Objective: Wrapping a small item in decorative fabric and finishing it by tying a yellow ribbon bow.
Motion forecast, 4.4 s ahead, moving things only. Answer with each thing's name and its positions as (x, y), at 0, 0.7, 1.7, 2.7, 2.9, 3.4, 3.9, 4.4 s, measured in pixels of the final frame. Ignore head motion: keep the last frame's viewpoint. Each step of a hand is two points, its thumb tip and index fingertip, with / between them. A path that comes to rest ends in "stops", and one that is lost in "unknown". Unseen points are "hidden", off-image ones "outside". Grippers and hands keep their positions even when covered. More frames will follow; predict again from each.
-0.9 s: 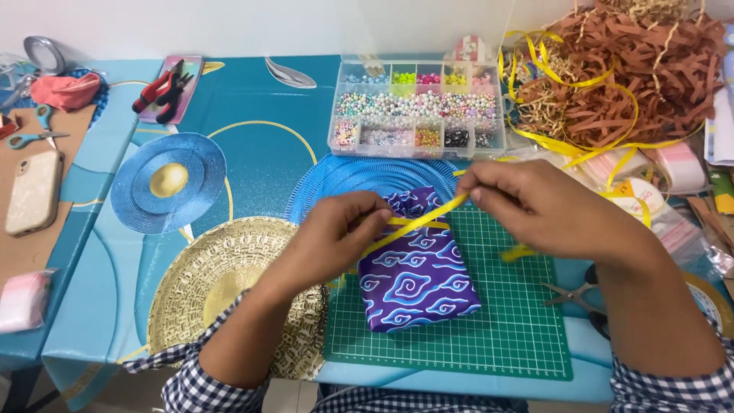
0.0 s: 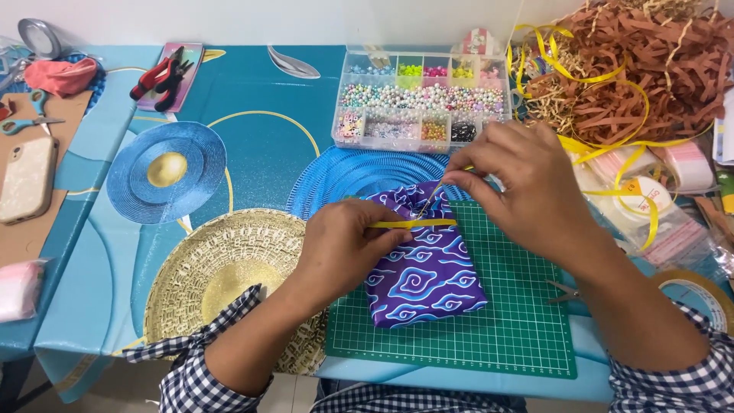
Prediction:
yellow satin ribbon: (415, 223) (424, 249) (420, 235) (431, 241) (435, 242) (432, 243) (426, 248) (420, 250)
left hand: (409, 236)/(406, 225) (419, 263)/(420, 256) (413, 236)/(417, 232) (417, 248)/(417, 250) (418, 252)/(417, 252) (418, 252)/(418, 252) (381, 249)/(382, 251) (371, 260)/(367, 259)
right hand: (444, 179)/(452, 172) (408, 220)/(411, 212) (419, 250)/(418, 227) (561, 273)/(546, 249) (470, 272)/(472, 249) (455, 265)/(472, 254) (492, 257)/(498, 260) (477, 246)/(472, 246)

